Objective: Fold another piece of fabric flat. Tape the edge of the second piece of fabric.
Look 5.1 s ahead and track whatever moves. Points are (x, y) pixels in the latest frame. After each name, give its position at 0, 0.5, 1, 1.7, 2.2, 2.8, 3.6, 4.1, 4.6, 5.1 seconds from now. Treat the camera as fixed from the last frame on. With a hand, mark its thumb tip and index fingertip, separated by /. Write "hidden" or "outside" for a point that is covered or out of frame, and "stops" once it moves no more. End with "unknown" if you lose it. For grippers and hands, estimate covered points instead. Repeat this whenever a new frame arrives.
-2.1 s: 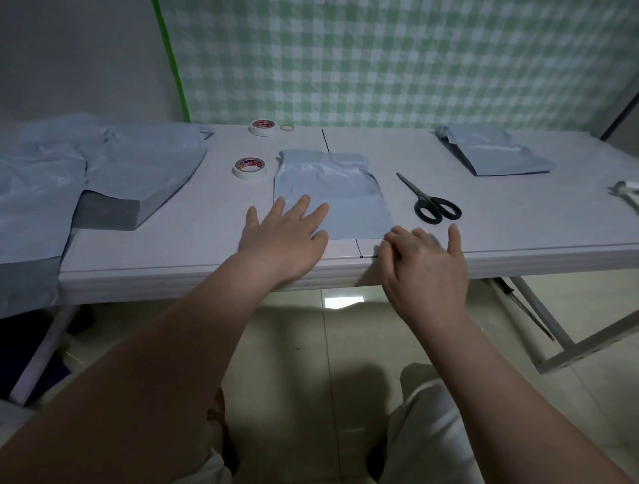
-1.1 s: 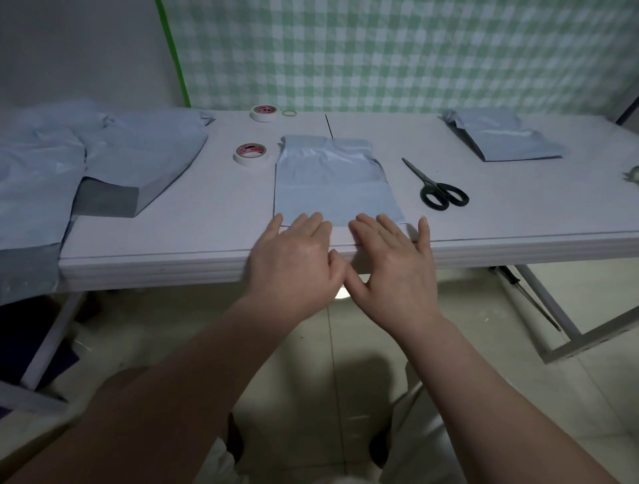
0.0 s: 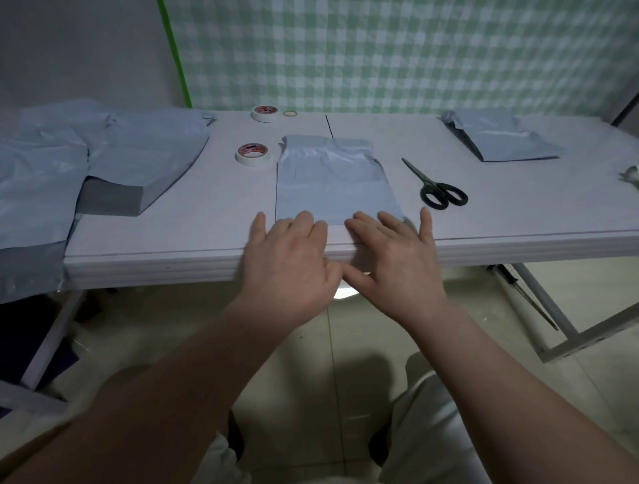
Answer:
folded light blue plastic-like fabric: (334, 181) (330, 177) (327, 170) (321, 170) (303, 150) stops
white tape roll with red core: (253, 154) (253, 154) (253, 154) (253, 154) (252, 147) (304, 133) (302, 138) (299, 139) (287, 152) (297, 134)
left hand: (327, 258)/(314, 242) (306, 197)/(296, 213) (315, 210)/(309, 179) (300, 216)/(287, 177) (255, 153)/(256, 145) (296, 142)/(306, 140) (290, 126)/(311, 129) (291, 127)/(307, 138) (288, 152)/(298, 148) (299, 143)/(301, 144)
right hand: (328, 259)/(349, 234) (379, 197)/(388, 218) (339, 203)/(351, 191) (341, 201)/(374, 184) (338, 174)/(370, 176) (307, 135)/(297, 118) (311, 130)/(302, 138) (311, 126)/(300, 134) (286, 150)/(288, 148) (308, 134)/(303, 140)

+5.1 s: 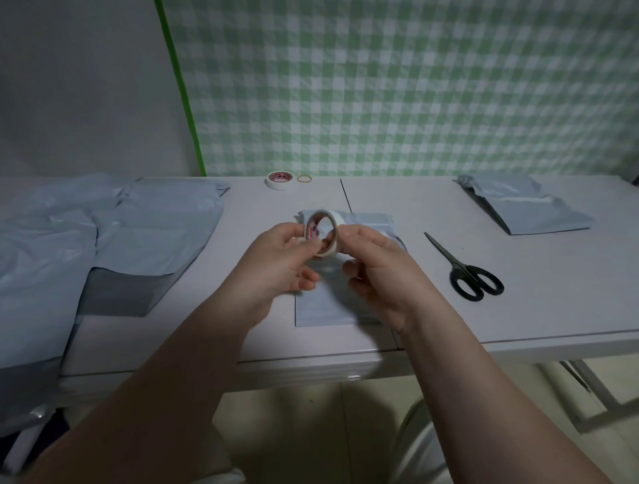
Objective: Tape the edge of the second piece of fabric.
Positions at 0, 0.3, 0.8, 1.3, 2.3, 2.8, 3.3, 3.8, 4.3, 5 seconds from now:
white tape roll with red core: (321, 234) (333, 248) (340, 252) (337, 247) (328, 238) (331, 240) (333, 239) (330, 247) (348, 238) (352, 240)
left hand: (321, 236)/(323, 233) (327, 226)/(332, 230) (331, 231)/(331, 242) (329, 227)/(330, 237) (318, 231)/(319, 241) (315, 233)/(312, 241) (318, 234)/(309, 248) (324, 249)/(314, 256) (319, 233)/(318, 242) (298, 241)/(299, 247)
right hand: (333, 232)/(328, 240) (337, 255)/(326, 258) (347, 253)/(328, 264) (348, 253)/(339, 266) (327, 241)/(321, 235) (328, 247)/(315, 232) (331, 245)/(322, 233) (330, 253)/(322, 241) (342, 222)/(336, 239) (336, 214)/(343, 229)

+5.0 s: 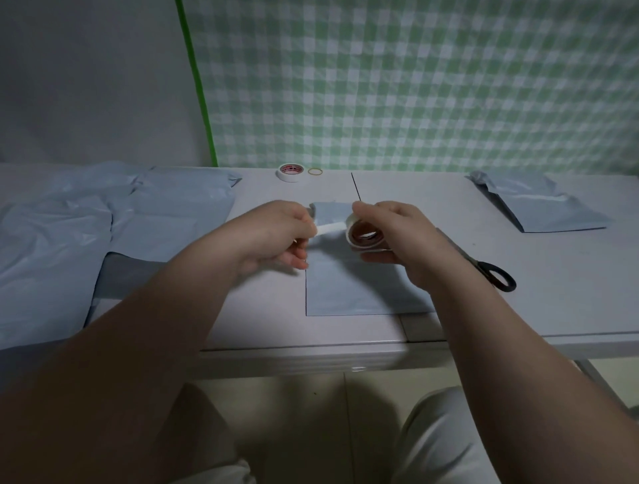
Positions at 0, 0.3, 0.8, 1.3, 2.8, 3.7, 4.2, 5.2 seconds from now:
white tape roll with red core: (365, 232) (367, 238) (355, 236) (349, 236) (336, 240) (346, 246) (364, 244) (368, 245)
left hand: (310, 232)/(312, 237) (315, 245)/(317, 249) (308, 252)/(308, 257) (308, 252)/(307, 259) (325, 279)/(318, 249) (346, 288)/(327, 246) (347, 292)/(328, 248) (364, 284)/(340, 259)
right hand: (350, 206)/(355, 221) (338, 232)/(357, 233) (330, 238)/(346, 237) (325, 241)/(341, 239) (316, 249)/(337, 242) (350, 246)/(357, 251) (381, 236)/(365, 216) (375, 242)/(374, 214)

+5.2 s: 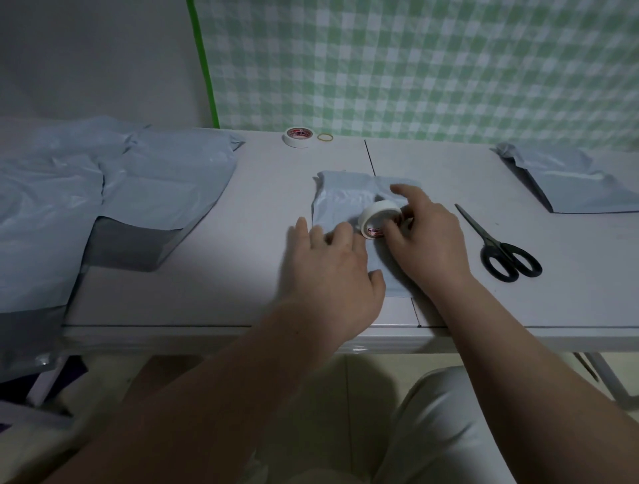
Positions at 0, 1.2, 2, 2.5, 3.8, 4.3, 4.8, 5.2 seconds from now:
folded light blue plastic-like fabric: (372, 245) (375, 229) (363, 234) (362, 237) (370, 231) (370, 234) (365, 233) (365, 231)
white tape roll with red core: (380, 220) (402, 221) (393, 224) (393, 225) (421, 233) (419, 233) (422, 231) (450, 239)
left hand: (375, 262)/(349, 234) (393, 266)/(370, 220) (369, 261)/(365, 223) (365, 254)/(337, 218) (384, 264)/(376, 222) (411, 266)/(399, 231) (416, 274)/(404, 227) (417, 272)/(403, 228)
right hand: (388, 217)/(389, 185) (434, 222)/(411, 187) (402, 225)/(395, 201) (406, 228)/(399, 197) (448, 235)/(428, 213) (425, 232)/(434, 204) (438, 232)/(423, 206) (475, 231)/(445, 212)

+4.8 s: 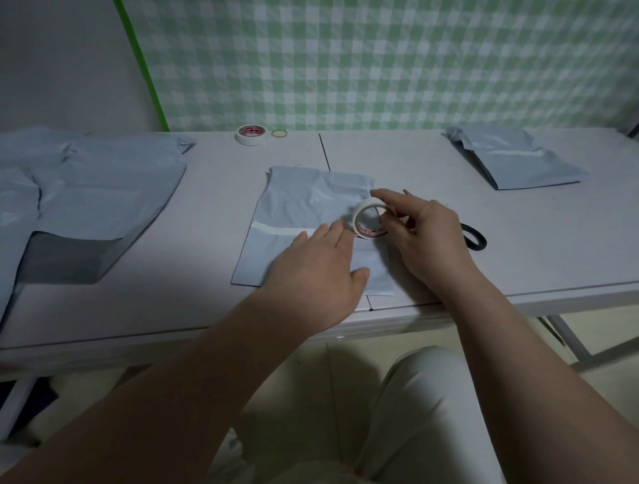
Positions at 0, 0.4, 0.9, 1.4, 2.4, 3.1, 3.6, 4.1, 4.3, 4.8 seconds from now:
folded light blue plastic-like fabric: (315, 224) (314, 222) (314, 222) (313, 222) (329, 226) (318, 226) (318, 225) (311, 212) (332, 244) (332, 244)
white tape roll with red core: (371, 218) (399, 223) (396, 225) (387, 218) (393, 217) (397, 224) (404, 217) (395, 210) (389, 209) (366, 210)
black-handled scissors: (467, 234) (467, 234) (467, 234) (467, 234) (467, 234) (467, 234) hidden hidden hidden (451, 238)
left hand: (367, 259)/(354, 215) (367, 258)/(354, 215) (388, 256)/(365, 229) (375, 262)/(357, 227) (336, 244)/(324, 201) (387, 260)/(382, 221) (390, 261)/(379, 233) (385, 229)/(371, 218) (379, 215)/(376, 218) (353, 215)/(358, 217)
right hand: (386, 216)/(370, 192) (421, 213)/(392, 197) (412, 223)/(387, 201) (366, 212)/(382, 205) (379, 208)/(389, 200) (419, 217)/(398, 188) (427, 204)/(409, 179) (411, 195)/(407, 180) (392, 199)/(395, 181) (454, 245)/(479, 243)

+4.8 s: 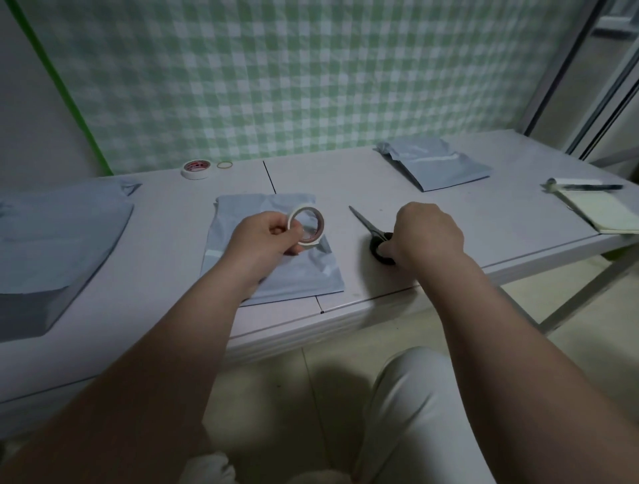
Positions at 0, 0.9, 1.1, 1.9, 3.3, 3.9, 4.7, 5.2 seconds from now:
folded light blue plastic-like fabric: (285, 261) (285, 261) (285, 261) (285, 261) (285, 261) (267, 244) (273, 250) (337, 161)
white tape roll with red core: (306, 225) (296, 218) (296, 218) (296, 219) (175, 229) (152, 237) stops
black-handled scissors: (381, 239) (343, 254) (344, 256) (340, 258) (348, 225) (325, 213) stops
left hand: (298, 230)/(302, 232) (295, 228)/(293, 225) (294, 227)/(292, 224) (294, 230)/(292, 228) (175, 230)/(175, 223) (227, 250)/(216, 241) (221, 248)/(220, 217) (279, 164)/(279, 154)
right hand: (389, 244)/(406, 239) (356, 242)/(350, 285) (353, 246)/(345, 289) (341, 243)/(340, 276) (367, 225)/(371, 227) (311, 240)/(330, 245) (321, 222)/(317, 232) (377, 139)/(349, 142)

